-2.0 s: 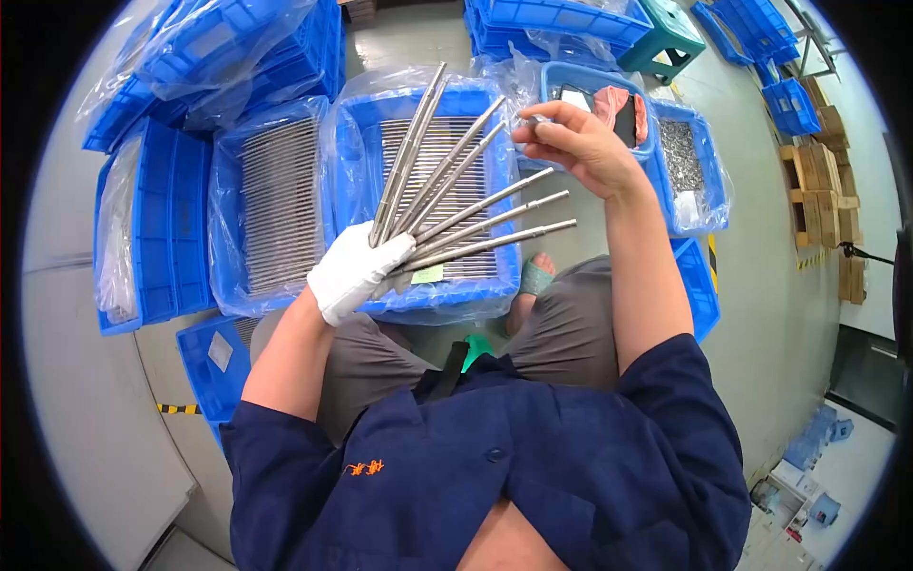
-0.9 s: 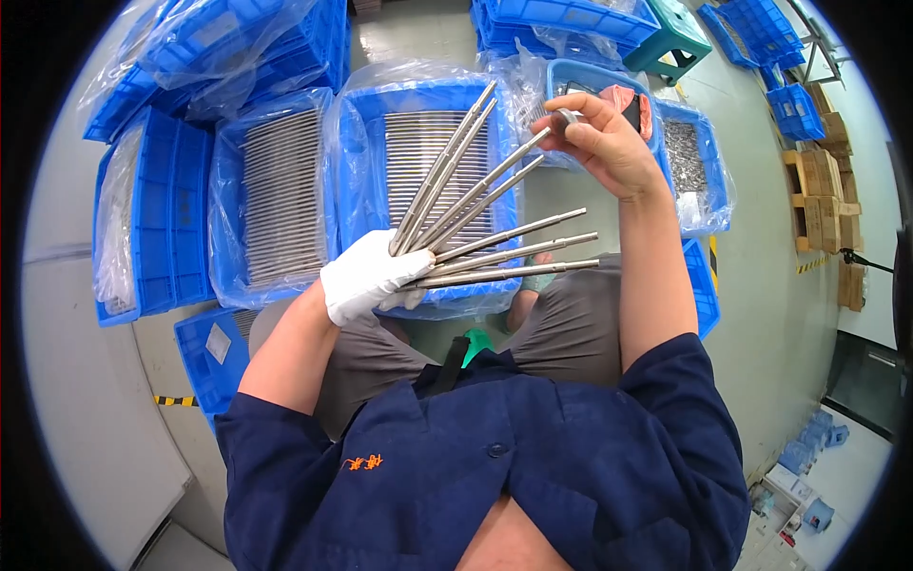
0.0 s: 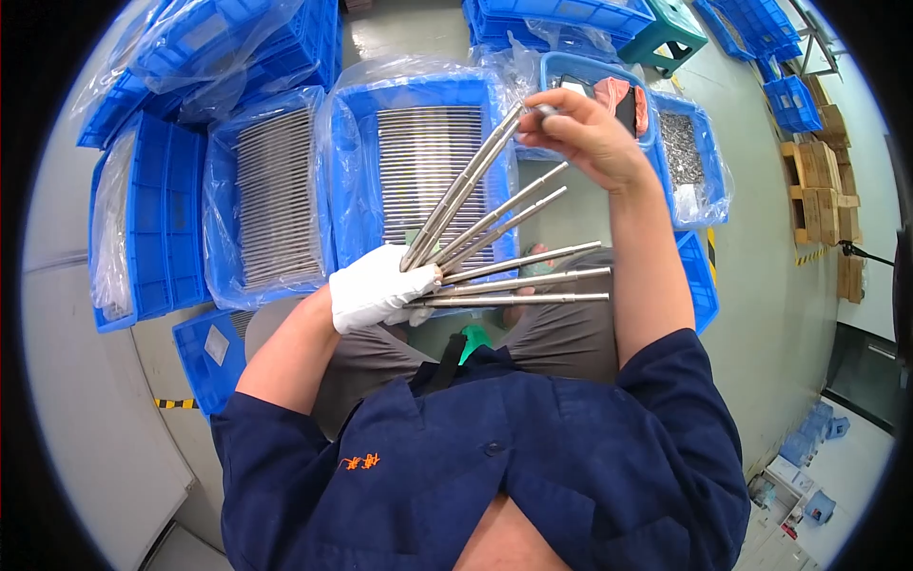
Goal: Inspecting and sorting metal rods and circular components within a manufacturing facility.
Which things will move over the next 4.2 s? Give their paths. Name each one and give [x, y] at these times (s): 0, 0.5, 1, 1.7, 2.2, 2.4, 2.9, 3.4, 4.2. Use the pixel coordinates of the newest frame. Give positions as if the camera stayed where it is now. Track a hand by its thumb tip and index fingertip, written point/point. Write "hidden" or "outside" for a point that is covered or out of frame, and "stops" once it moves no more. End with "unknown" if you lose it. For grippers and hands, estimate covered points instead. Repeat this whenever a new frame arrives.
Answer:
metal ring gauge: [544, 117] [536, 126] [514, 158] [541, 130] [530, 161] [552, 146] [607, 96] [600, 109] [574, 118]
bunch of steel rods: [482, 236] [487, 250] [487, 249] [490, 252] [493, 255] [501, 249] [395, 148] [429, 146] [432, 157]
left hand: [446, 273]/[434, 293] [448, 282]/[435, 310] [450, 288]/[431, 311] [452, 289]/[444, 309] [462, 289]/[448, 310] [464, 290]/[446, 307] [377, 199]/[366, 204] [392, 143]/[397, 143] [431, 164]/[438, 138]
right hand: [546, 119]/[525, 103] [537, 135]/[513, 120] [512, 178]/[494, 154] [545, 147]/[518, 122] [530, 186]/[509, 153] [549, 167]/[532, 135] [621, 90]/[592, 71] [610, 110]/[584, 88] [581, 115]/[555, 105]

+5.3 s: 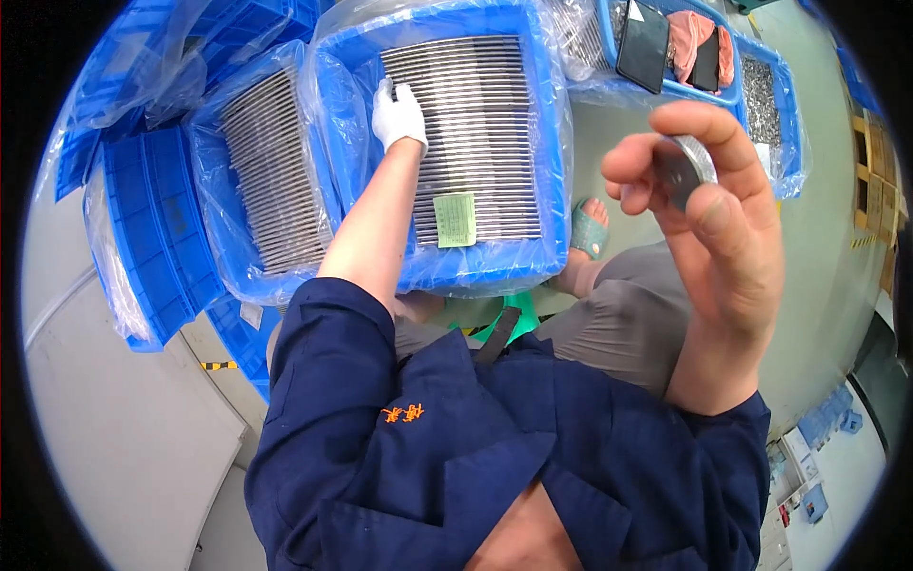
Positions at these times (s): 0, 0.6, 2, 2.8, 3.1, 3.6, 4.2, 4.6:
metal ring gauge: [685, 171] [687, 185] [577, 119] [558, 116] [559, 121] hidden hidden hidden
bunch of steel rods: hidden hidden [276, 133] [286, 135] [287, 140] [384, 295] [524, 365] [463, 176]
left hand: [400, 84]/[386, 79] [365, 153]/[382, 153] [252, 159]/[249, 126] [263, 151]/[266, 140] [274, 163]/[269, 163] [432, 342]/[444, 306] [527, 420]/[540, 406] [457, 249]/[481, 243]
right hand: [715, 205]/[630, 102] [730, 178]/[658, 85] [577, 130]/[549, 80] [555, 127]/[534, 87] [554, 129]/[535, 93] [435, 247]/[414, 222] [506, 332]/[487, 316] [570, 138]/[545, 93]

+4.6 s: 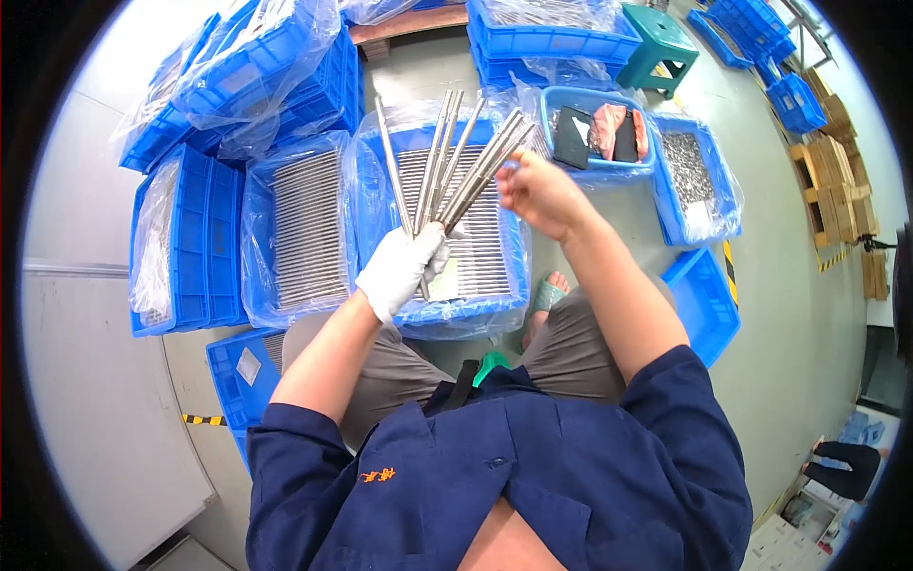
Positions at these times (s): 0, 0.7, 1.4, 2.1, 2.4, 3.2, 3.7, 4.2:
metal ring gauge: hidden [516, 125] [540, 135] [541, 143] [526, 145] [518, 153] [505, 171] [518, 157]
bunch of steel rods: [447, 186] [425, 180] [429, 187] [438, 192] [450, 198] [462, 213] [450, 211] [465, 242]
left hand: [441, 223]/[456, 236] [433, 220]/[439, 237] [416, 241]/[424, 254] [424, 243]/[425, 252] [425, 247]/[422, 251] [441, 261]/[432, 268] [428, 241]/[428, 257] [439, 267]/[448, 282]
right hand: [505, 171]/[492, 153] [521, 124]/[503, 106] [538, 151]/[520, 124] [527, 159]/[515, 136] [526, 155]/[511, 134] [509, 170]/[500, 151] [506, 166]/[498, 159] [520, 162]/[500, 151]

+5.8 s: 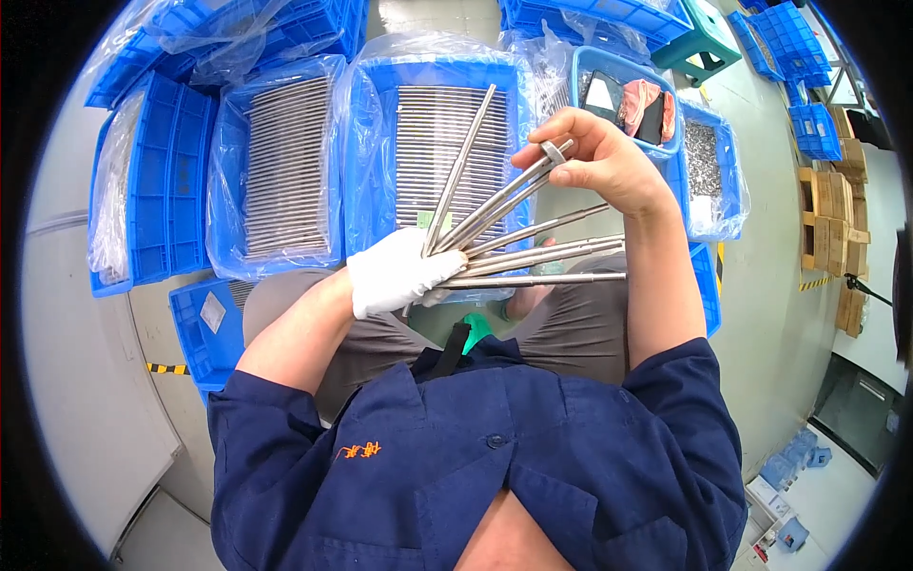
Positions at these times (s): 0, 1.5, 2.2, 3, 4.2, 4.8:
metal ring gauge: [553, 154] [648, 86] [617, 97] [610, 101] [540, 108] [511, 116]
bunch of steel rods: [492, 226] [451, 162] [453, 173] hidden hidden hidden
left hand: [466, 262]/[450, 286] [404, 165]/[423, 149] [432, 168]/[445, 136] [421, 151]/[408, 133] [258, 123]/[261, 93] [268, 123]/[273, 117]
right hand: [552, 180]/[534, 141] [665, 86]/[636, 61] [631, 97]/[601, 74] [621, 101]/[587, 77] [544, 108]/[533, 95] [511, 116]/[507, 108]

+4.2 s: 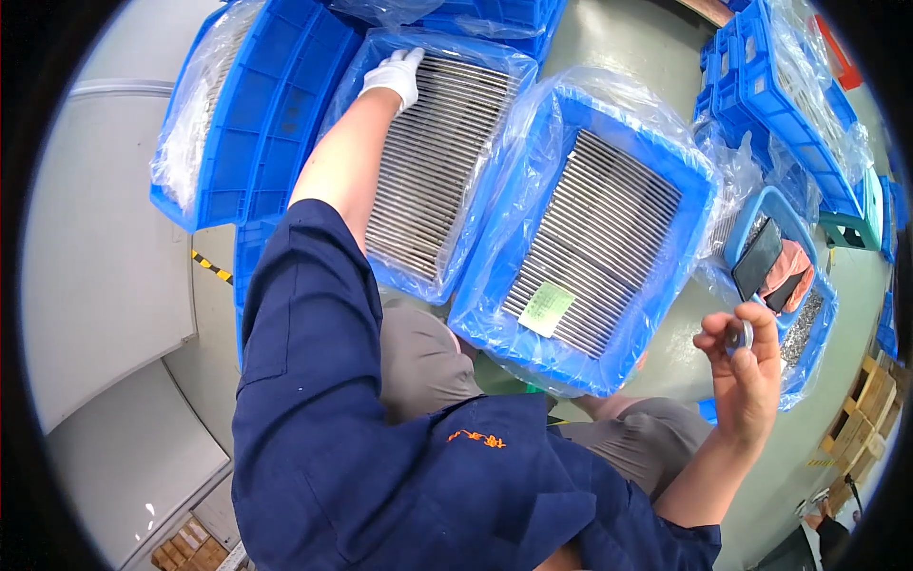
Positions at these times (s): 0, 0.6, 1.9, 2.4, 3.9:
metal ring gauge: [738, 338] [710, 323] hidden hidden hidden
bunch of steel rods: [459, 74] [460, 88] [428, 213] [559, 502] [624, 324]
left hand: [402, 84]/[416, 50] [413, 89]/[421, 83] [447, 272]/[469, 243] [534, 528]/[555, 503] [595, 383]/[589, 375]
right hand: [743, 357]/[738, 304] [714, 340]/[707, 295] [628, 362]/[626, 335] [575, 519]/[550, 472] [699, 343]/[697, 306]

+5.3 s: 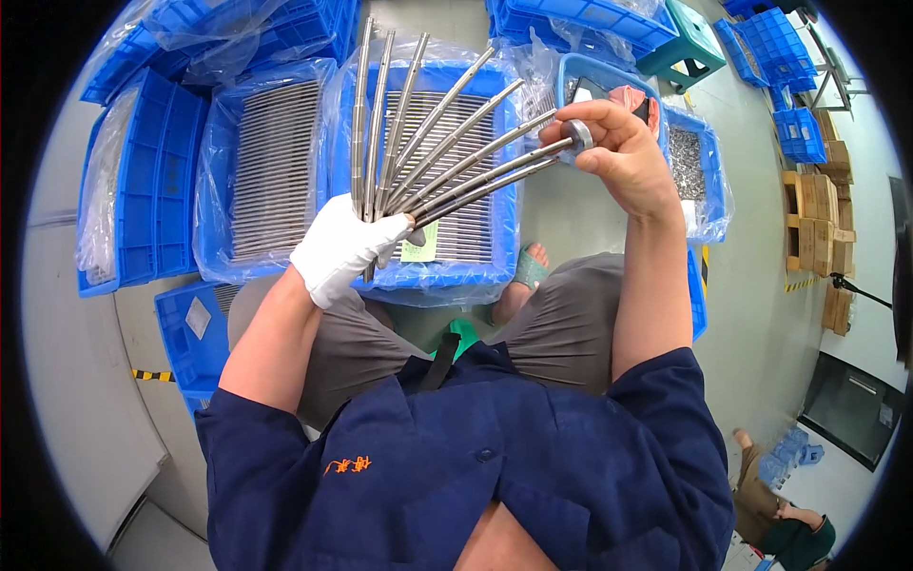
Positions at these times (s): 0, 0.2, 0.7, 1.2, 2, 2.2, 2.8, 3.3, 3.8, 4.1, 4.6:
metal ring gauge: [575, 141] [570, 142] [567, 130] [538, 148] [579, 114] [566, 117] [536, 134] [583, 116] [553, 128] [548, 139] [531, 158]
bunch of steel rods: [421, 160] [419, 158] [426, 161] [438, 162] [452, 180] [462, 192] [456, 186] [444, 196] [471, 224] [473, 238] [474, 238]
left hand: [410, 219]/[412, 235] [408, 221]/[410, 235] [408, 226]/[405, 224] [416, 230]/[412, 225] [424, 247]/[421, 242] [429, 257]/[425, 255] [424, 249]/[427, 246] [414, 235]/[423, 239] [438, 261]/[442, 262] [434, 270]/[432, 275] [437, 268]/[433, 280]
right hand: [572, 162]/[553, 115] [561, 168]/[552, 123] [561, 143]/[544, 115] [540, 157]/[526, 128] [571, 119]/[555, 97] [563, 126]/[542, 103] [529, 142]/[516, 127] [579, 106]/[564, 98] [560, 130]/[535, 113] [557, 138]/[527, 126] [531, 175]/[512, 150]

